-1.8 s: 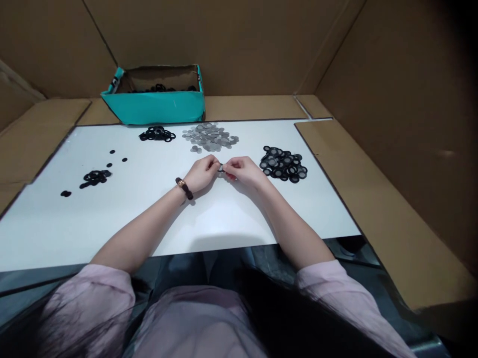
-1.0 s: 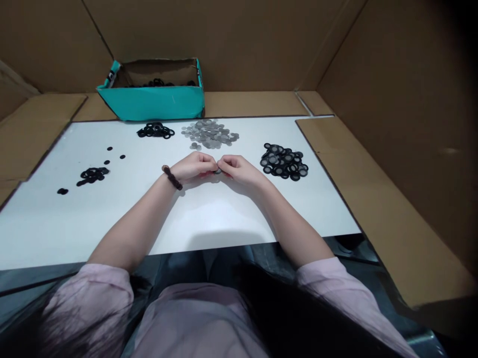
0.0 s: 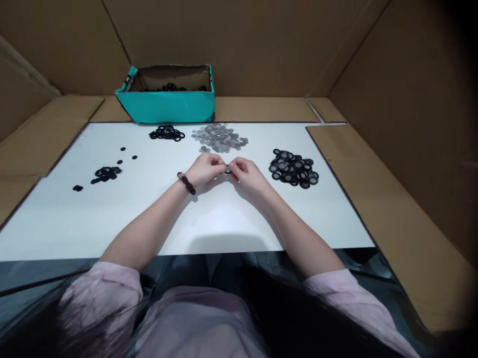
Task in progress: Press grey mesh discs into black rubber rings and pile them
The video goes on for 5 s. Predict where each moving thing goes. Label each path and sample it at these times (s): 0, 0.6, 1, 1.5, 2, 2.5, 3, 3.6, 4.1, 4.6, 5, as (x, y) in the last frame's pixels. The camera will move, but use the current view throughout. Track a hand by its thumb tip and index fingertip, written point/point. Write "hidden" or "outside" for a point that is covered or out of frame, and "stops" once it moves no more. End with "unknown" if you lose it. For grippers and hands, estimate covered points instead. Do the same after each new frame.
black rubber ring: (227, 169) (226, 162) (226, 157) (226, 162) (226, 159) (227, 157) (227, 156) (227, 157) (231, 163) (237, 165) (242, 170)
left hand: (225, 171)/(223, 174) (226, 162)/(223, 165) (227, 159)/(224, 164) (227, 163)/(226, 168) (229, 161)/(229, 166) (226, 159)/(228, 159) (228, 159)/(229, 160) (229, 159)/(230, 161) (232, 164)/(232, 167) (238, 166)/(239, 170) (243, 175)/(237, 180)
right hand: (228, 165)/(231, 172) (226, 163)/(228, 158) (228, 159)/(231, 157) (228, 163)/(230, 160) (232, 160)/(227, 159) (232, 158)/(225, 157) (232, 162)/(225, 156) (232, 162)/(227, 154) (234, 169)/(233, 162) (243, 165)/(240, 162) (243, 171)/(239, 168)

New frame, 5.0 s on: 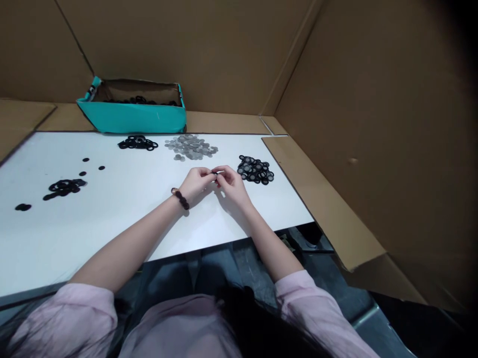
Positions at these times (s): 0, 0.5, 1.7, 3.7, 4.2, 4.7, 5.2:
black rubber ring: (215, 173) (213, 173) (269, 180) hidden hidden hidden hidden
black rubber ring: hidden hidden hidden (210, 159) (200, 166) (199, 170) (196, 170)
left hand: (217, 177)/(212, 182) (216, 179)/(213, 182) (137, 147)/(137, 142) (188, 154)/(191, 148) (193, 169)/(198, 159) (196, 170)/(198, 172) (191, 167)/(194, 171)
right hand: (216, 174)/(213, 172) (219, 177)/(211, 174) (268, 181)/(267, 182) (206, 157)/(210, 162) (194, 168)/(201, 171) (196, 176)/(201, 176) unknown

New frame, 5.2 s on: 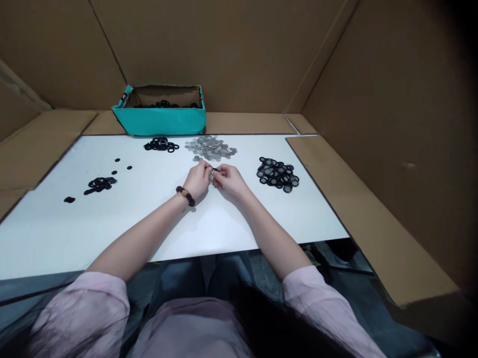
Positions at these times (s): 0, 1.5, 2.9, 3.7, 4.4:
left hand: (209, 168)/(212, 172) (213, 174)/(213, 178) (215, 180)/(208, 184) (215, 180)/(208, 183) (213, 176)/(210, 179)

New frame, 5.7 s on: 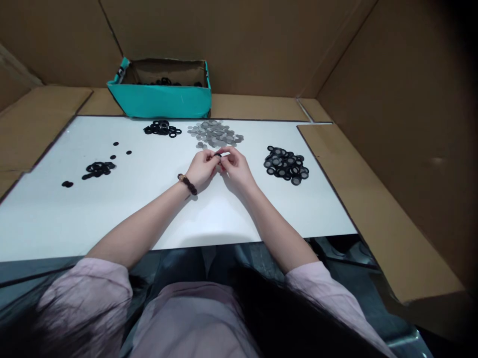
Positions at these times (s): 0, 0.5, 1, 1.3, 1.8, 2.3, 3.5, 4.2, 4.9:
black rubber ring: (218, 156) (223, 163) (220, 161) (220, 159) (219, 158) (225, 166) (282, 181) (293, 184) (293, 184)
grey mesh disc: (218, 156) (223, 163) (220, 161) (220, 159) (219, 158) (225, 166) (282, 181) (293, 184) (293, 184)
black rubber ring: hidden hidden hidden hidden hidden hidden hidden (201, 140) (221, 158)

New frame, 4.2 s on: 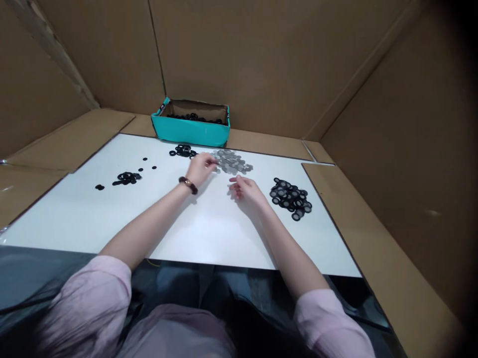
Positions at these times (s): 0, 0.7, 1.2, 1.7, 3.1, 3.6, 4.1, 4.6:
black rubber ring: (217, 165) (233, 182) (233, 185) (231, 186) (229, 201) (229, 193) (230, 197) (231, 191)
grey mesh disc: hidden hidden (226, 175) (229, 186) (229, 200) (229, 192) (230, 197) (231, 191)
left hand: (211, 165)/(214, 166) (214, 167)/(216, 169) (223, 176)/(227, 178) (226, 188)/(228, 187) (228, 198)/(228, 203) (226, 194)/(223, 196) (231, 198)/(224, 200) (227, 192)/(222, 194)
right hand: (233, 177)/(234, 185) (232, 181)/(236, 185) (232, 183)/(235, 189) (229, 190)/(231, 192) (226, 196)/(235, 201) (228, 190)/(237, 199) (223, 188)/(234, 200) (229, 184)/(236, 195)

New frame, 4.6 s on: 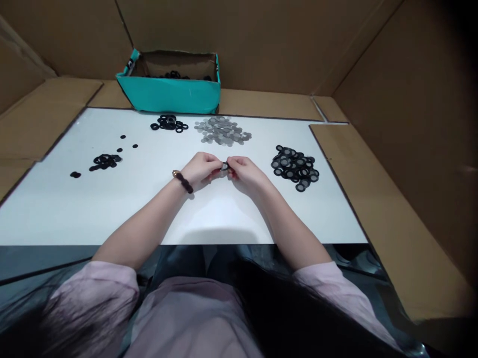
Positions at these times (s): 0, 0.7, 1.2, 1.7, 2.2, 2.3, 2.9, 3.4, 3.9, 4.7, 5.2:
black rubber ring: (225, 166) (223, 173) (222, 170) (223, 173) (222, 165) (223, 165) (223, 162) (220, 155) (222, 159) (226, 168) (225, 167)
grey mesh disc: (225, 166) (223, 173) (222, 169) (223, 173) (222, 163) (223, 163) (223, 162) (220, 155) (222, 159) (226, 168) (225, 167)
left hand: (220, 167)/(215, 171) (225, 173)/(216, 177) (222, 170)/(216, 173) (223, 175)/(216, 179) (221, 165)/(219, 170) (221, 166)/(219, 169) (223, 164)/(218, 165) (220, 158)/(218, 161) (222, 164)/(221, 165) (229, 173)/(223, 175) (227, 172)/(221, 174)
right hand: (222, 158)/(230, 170) (218, 166)/(232, 175) (218, 163)/(230, 175) (219, 166)/(232, 176) (220, 160)/(227, 169) (220, 161)/(225, 167) (220, 162)/(226, 163) (218, 157)/(223, 154) (222, 161)/(217, 157) (223, 168)/(221, 167) (222, 167)/(221, 165)

